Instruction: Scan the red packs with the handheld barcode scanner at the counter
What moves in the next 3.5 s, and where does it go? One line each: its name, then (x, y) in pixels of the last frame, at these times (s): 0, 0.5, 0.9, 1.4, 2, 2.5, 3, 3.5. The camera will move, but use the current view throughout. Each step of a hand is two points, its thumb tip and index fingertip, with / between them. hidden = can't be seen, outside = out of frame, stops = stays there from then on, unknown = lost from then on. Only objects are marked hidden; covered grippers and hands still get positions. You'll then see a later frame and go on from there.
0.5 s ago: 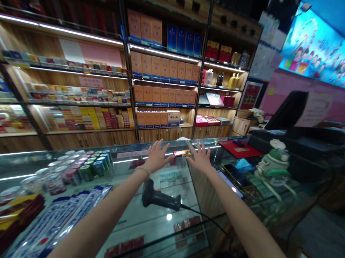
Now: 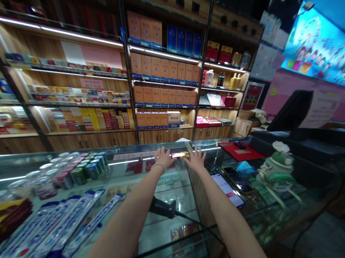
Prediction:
red and yellow pack: (180, 155) (180, 155) (179, 154) (173, 148) (150, 145) (138, 156) (137, 160) (140, 162)
left hand: (176, 159)/(169, 151) (179, 161)/(172, 156) (177, 159)/(172, 158) (167, 151)/(165, 150) (140, 154)/(137, 149) (123, 166)/(122, 160) (127, 170)/(120, 153) (140, 169)/(137, 154)
right hand: (185, 158)/(190, 151) (185, 159)/(190, 154) (186, 156)/(187, 157) (182, 150)/(182, 151) (161, 152)/(162, 151) (151, 161)/(151, 161) (150, 164)/(150, 166) (148, 164)/(151, 167)

